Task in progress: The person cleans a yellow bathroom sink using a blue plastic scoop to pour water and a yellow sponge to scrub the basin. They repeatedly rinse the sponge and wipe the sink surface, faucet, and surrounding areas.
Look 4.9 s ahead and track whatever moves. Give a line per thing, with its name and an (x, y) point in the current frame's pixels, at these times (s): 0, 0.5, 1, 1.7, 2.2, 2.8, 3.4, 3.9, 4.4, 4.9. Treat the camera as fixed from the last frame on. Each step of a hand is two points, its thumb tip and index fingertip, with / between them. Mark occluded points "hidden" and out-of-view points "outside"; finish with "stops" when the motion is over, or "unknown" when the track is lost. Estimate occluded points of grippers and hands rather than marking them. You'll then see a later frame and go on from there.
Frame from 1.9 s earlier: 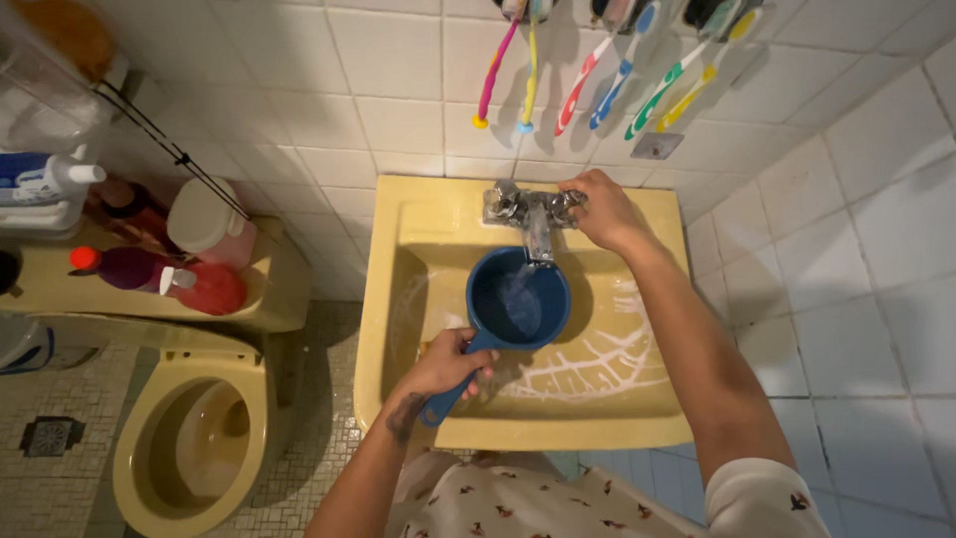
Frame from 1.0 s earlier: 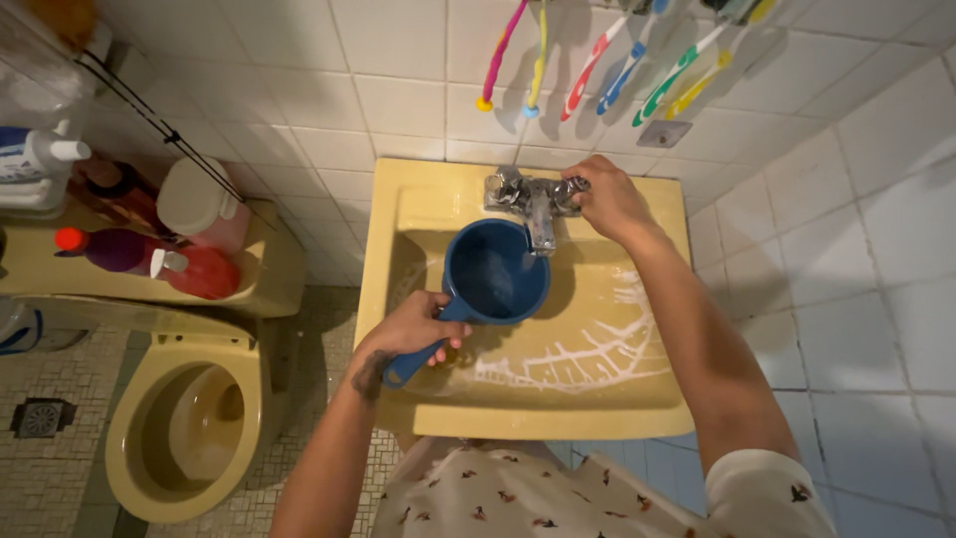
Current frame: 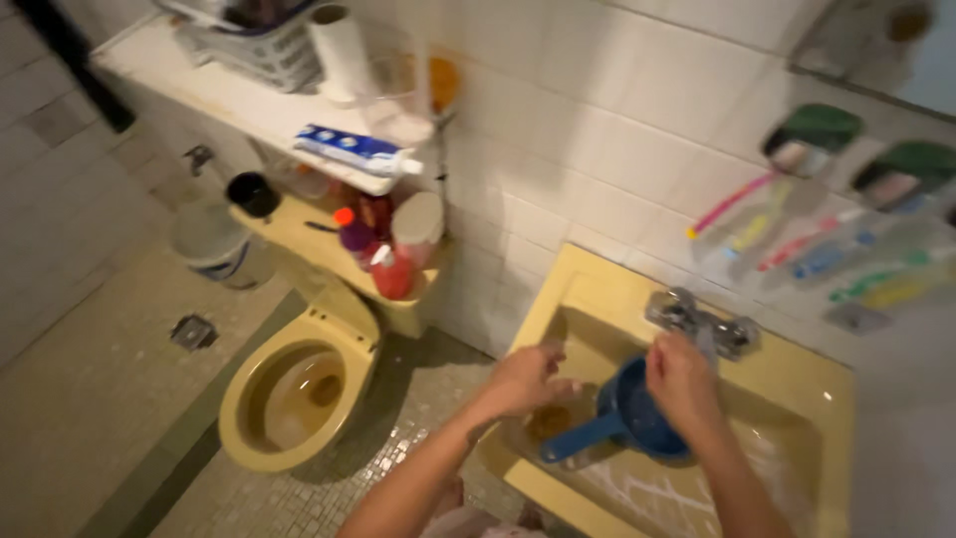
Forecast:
purple bottle with pink label: (357, 238) (357, 238) (357, 238) (357, 238) (347, 232) (403, 308) (750, 429) (743, 410) (753, 403) (763, 406)
orange bottle cap: (344, 217) (344, 217) (344, 217) (344, 217) (336, 214) (367, 299) (756, 375) (733, 344) hidden hidden
black toothbrush: (320, 227) (320, 227) (305, 223) (339, 285) (490, 337) (707, 412) (796, 384) (802, 385) (816, 380) (830, 393)
left hand: (576, 389)/(561, 358) (313, 247)/(320, 241) (332, 236)/(334, 231) (325, 279)/(318, 264) (359, 243)/(346, 217) (441, 331)/(423, 280) (742, 383)/(779, 366) (733, 358)/(749, 328) (740, 327)/(712, 340) (768, 327)/(770, 327)
right hand: (653, 358)/(650, 356) (447, 364)/(447, 334) (309, 276)/(307, 261) (346, 303)/(350, 278) (476, 357)/(479, 341) (612, 445)/(672, 413) (741, 467)/(779, 425) (740, 439)/(785, 413) (759, 447)/(808, 410) (752, 444)/(808, 421)

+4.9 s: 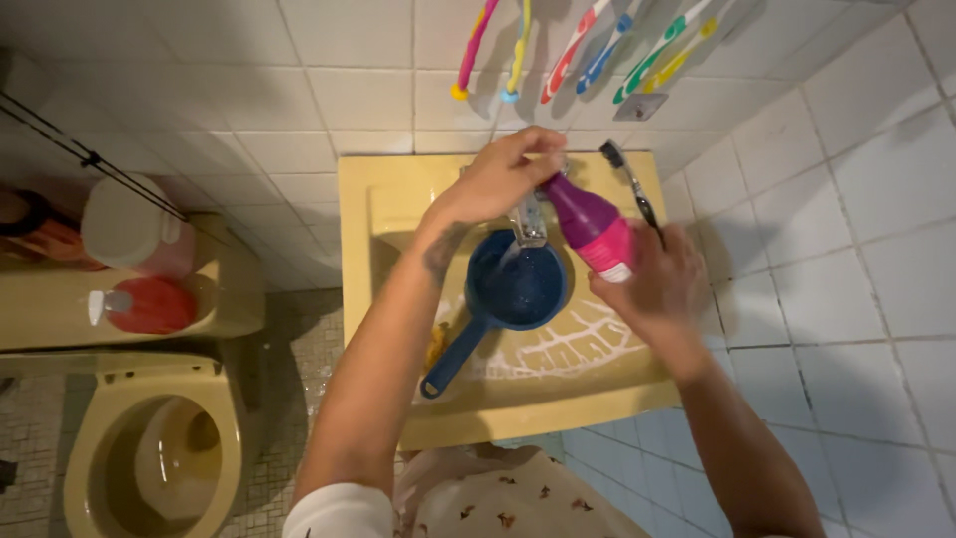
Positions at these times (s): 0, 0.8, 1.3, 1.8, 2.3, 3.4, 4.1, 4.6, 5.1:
purple bottle with pink label: (592, 229) (591, 195) (618, 199) (552, 188) (554, 254) (450, 290) (438, 295) (327, 360) outside
orange bottle cap: hidden (452, 226) (455, 251) (455, 257) (483, 192) (354, 304) (340, 309) (165, 396) outside
black toothbrush: (635, 187) (624, 152) (655, 160) (584, 144) (578, 200) (474, 243) (454, 244) (332, 288) (206, 312)
left hand: (556, 158)/(561, 153) (461, 228)/(459, 222) (459, 246)/(454, 240) (462, 255)/(458, 243) (488, 203)/(490, 165) (374, 244)/(360, 297) (361, 268)/(351, 295) (335, 395)/(264, 341) outside
right hand: (597, 273)/(629, 225) (611, 244)/(635, 206) (644, 226)/(665, 219) (579, 234)/(603, 193) (538, 307)/(565, 255) (464, 315)/(477, 264) (455, 325)/(461, 269) (350, 395)/(338, 331) (210, 381)/(216, 335)

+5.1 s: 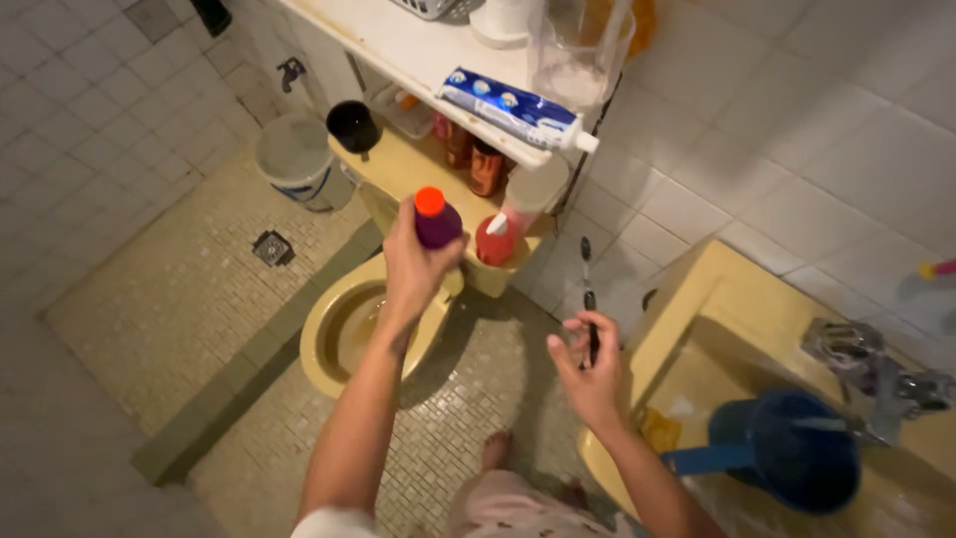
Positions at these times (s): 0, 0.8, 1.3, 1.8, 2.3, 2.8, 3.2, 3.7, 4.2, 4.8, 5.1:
blue plastic scoop: (789, 451) (789, 451) (789, 451) (789, 470) (770, 483) (776, 455) (780, 452) (802, 459) (794, 450) (797, 462) (803, 464)
purple bottle with pink label: (438, 226) (447, 173) (485, 181) stops
orange bottle cap: (429, 200) (441, 150) (482, 162) (538, 178) (538, 178) (538, 178) (538, 178) (538, 178) (538, 178) (538, 178) hidden
black toothbrush: (589, 294) (679, 325) outside (912, 375) (801, 468) (752, 498) (775, 439) (915, 442) (911, 419) (906, 428) (901, 443)
chrome faucet knob: (929, 392) (929, 392) (929, 392) (939, 397) outside stops
left hand: (464, 234)/(429, 199) (461, 188)/(413, 151) (656, 352)/(672, 335) (745, 488)/(719, 476) (718, 508)/(696, 476) (723, 482)/(688, 457) (721, 481)/(693, 473) (741, 498)/(720, 480) (733, 496)/(714, 476) (739, 504)/(714, 489) (749, 513)/(723, 497)
right hand: (551, 341)/(578, 313) (648, 357)/(675, 351) (935, 526)/outside (916, 393)/(952, 386) (791, 458)/(778, 455) (732, 448)/(720, 435) (789, 474)/(783, 461) (919, 475)/(927, 460) (918, 464)/(918, 451) (928, 478)/(932, 457) (930, 480)/(926, 462)

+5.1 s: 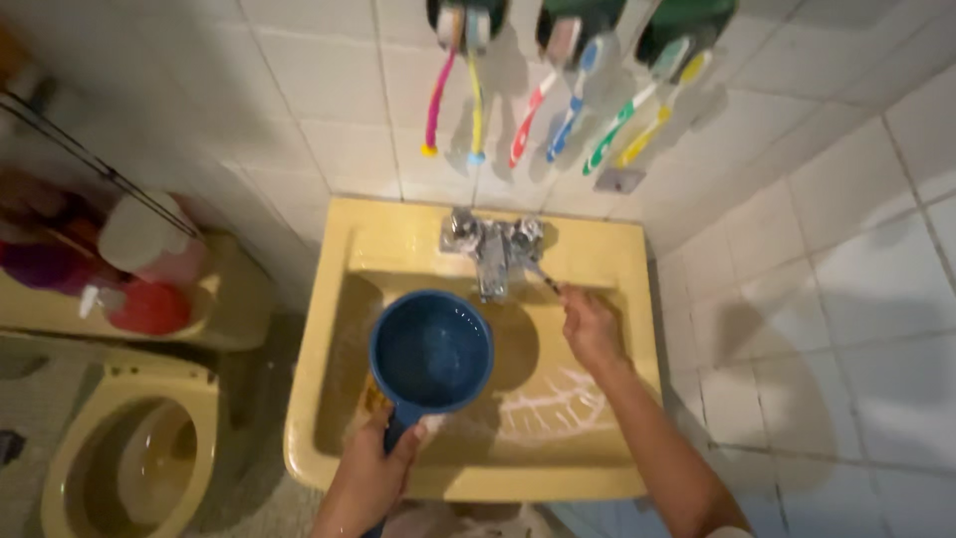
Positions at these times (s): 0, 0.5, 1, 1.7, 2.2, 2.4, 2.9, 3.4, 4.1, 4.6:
blue plastic scoop: (430, 359) (433, 352) (425, 353) (427, 345) (421, 348) (421, 351) (425, 348) (415, 348) stops
black toothbrush: (544, 278) (535, 264) (551, 270) (548, 262) (534, 284) (514, 297) (563, 259) (573, 253) stops
left hand: (421, 426)/(411, 424) (425, 419)/(413, 427) (410, 415)/(394, 416) (419, 403)/(403, 418) (409, 415)/(397, 416) (410, 412)/(396, 413) (411, 417)/(399, 422) (410, 415)/(394, 419) (414, 408)/(402, 416) (411, 406)/(402, 412)
right hand: (571, 293)/(563, 281) (556, 289)/(553, 275) (581, 291)/(571, 279) (571, 264)/(574, 263) (531, 304)/(529, 310) (511, 314)/(510, 319) (575, 265)/(580, 264) stops

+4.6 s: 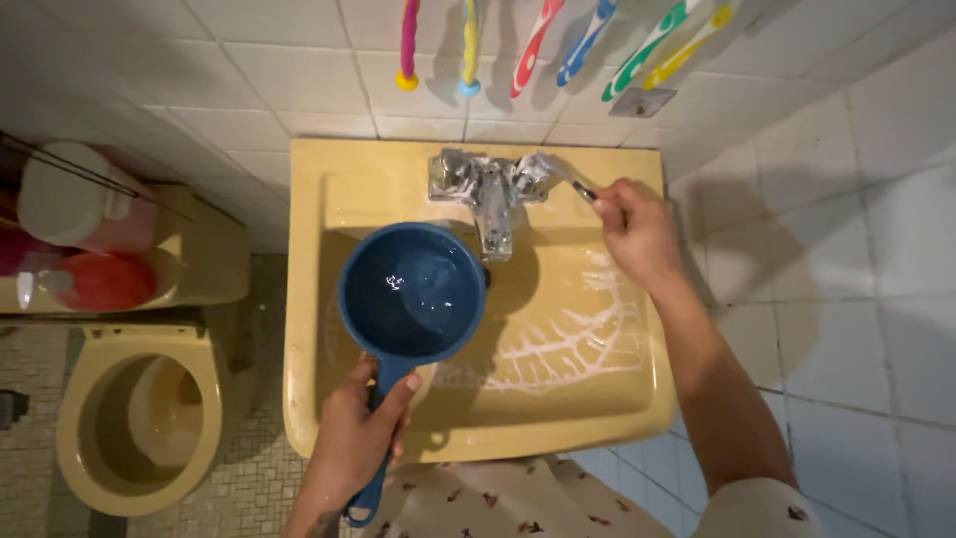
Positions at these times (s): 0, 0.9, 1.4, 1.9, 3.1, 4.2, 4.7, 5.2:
blue plastic scoop: (411, 302) (322, 215) (319, 208) (327, 210) (326, 219) (326, 219) (326, 219) (317, 199)
black toothbrush: (580, 188) (574, 177) (571, 174) (571, 176) (601, 182) (562, 172) (514, 173) (499, 176)
left hand: (417, 377)/(407, 381) (388, 269)/(375, 277) (382, 265)/(367, 271) (393, 272)/(363, 261) (393, 119)/(404, 129) (369, 166)/(368, 160) (425, 120)/(440, 132) (399, 220)/(368, 203)
right hand: (591, 197)/(598, 194) (591, 195)/(593, 191) (588, 193)/(592, 190) (589, 194)/(590, 190) (617, 208)/(618, 202) (584, 193)/(591, 188) (534, 190)/(534, 179) (523, 187)/(522, 178)

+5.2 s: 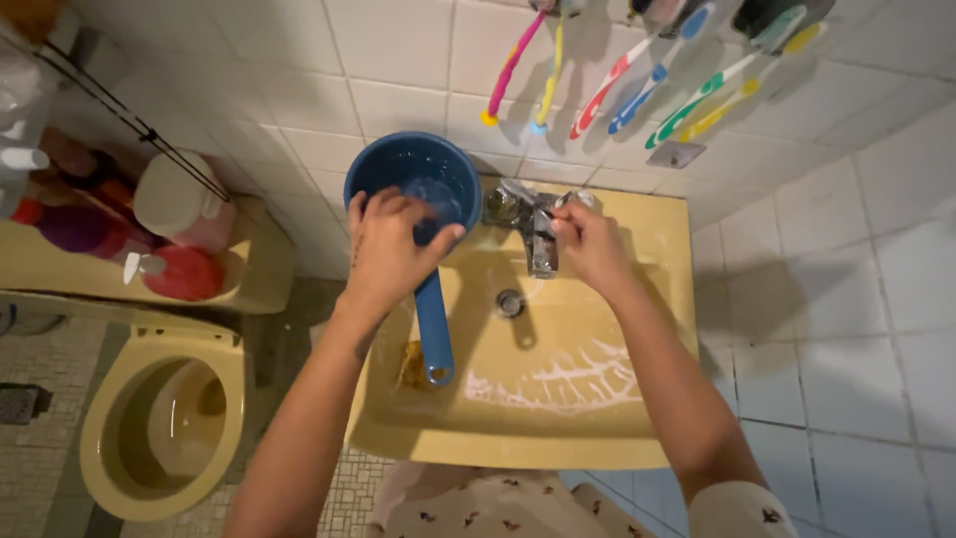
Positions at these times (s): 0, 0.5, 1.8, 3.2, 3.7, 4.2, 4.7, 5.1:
black toothbrush: (541, 209) (538, 208) (545, 197) (532, 250) (510, 241) (499, 243) (497, 243) (497, 233)
left hand: (459, 231)/(434, 215) (466, 243)/(442, 241) (467, 243)/(440, 239) (467, 239)/(441, 238) (465, 243)/(436, 241) (440, 178)/(423, 196) (488, 152)/(489, 158) (460, 230)/(444, 221)
right hand: (562, 221)/(561, 213) (565, 223)/(563, 215) (561, 221)/(559, 217) (534, 277)/(533, 269) (496, 269)/(490, 272) (488, 260)/(478, 268) stops

